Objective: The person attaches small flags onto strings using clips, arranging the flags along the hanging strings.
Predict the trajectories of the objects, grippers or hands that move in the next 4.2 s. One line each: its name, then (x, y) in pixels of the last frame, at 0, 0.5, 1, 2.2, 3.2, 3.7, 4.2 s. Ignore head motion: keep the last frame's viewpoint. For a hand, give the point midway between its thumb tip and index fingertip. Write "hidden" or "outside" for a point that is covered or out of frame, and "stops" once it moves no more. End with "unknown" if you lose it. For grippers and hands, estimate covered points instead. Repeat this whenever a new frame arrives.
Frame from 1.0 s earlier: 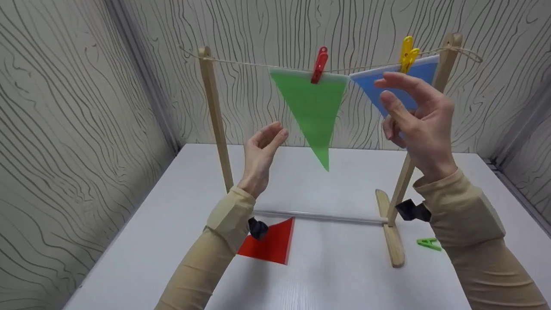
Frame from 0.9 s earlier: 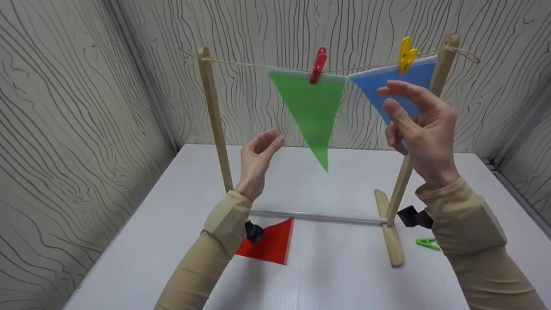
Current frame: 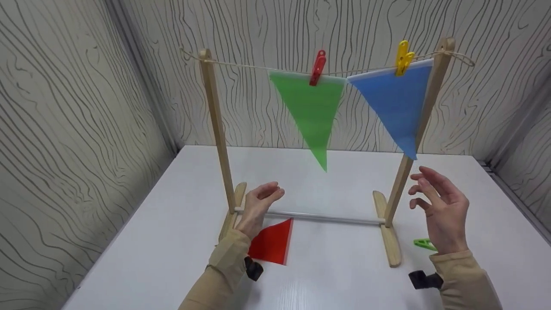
red triangular flag: (269, 243) (269, 243) (269, 243) (269, 243) (266, 242) (268, 236) (266, 232)
left hand: (287, 196) (287, 218) (286, 233) (285, 235) (282, 232) (283, 223) (282, 217)
right hand: (425, 183) (444, 212) (441, 230) (441, 242) (438, 249) stops

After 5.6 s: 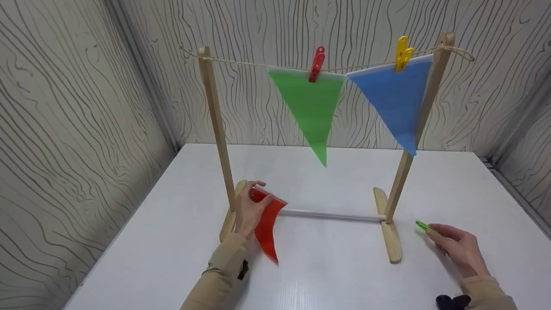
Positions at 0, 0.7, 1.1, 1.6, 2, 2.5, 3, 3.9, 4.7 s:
red triangular flag: (266, 219) (268, 206) (268, 195) (270, 186) (275, 187) (274, 183) (267, 165) (252, 136) (245, 116)
green clothespin: (425, 227) (425, 212) (421, 205) (412, 200) (407, 193) (393, 178) (374, 148) (324, 111) (282, 77)
left hand: (276, 196) (266, 185) (265, 182) (268, 177) (267, 172) (260, 161) (248, 147) (227, 126) (215, 106)
right hand: (430, 235) (440, 215) (436, 210) (426, 205) (423, 196) (410, 181) (390, 151) (342, 112) (294, 76)

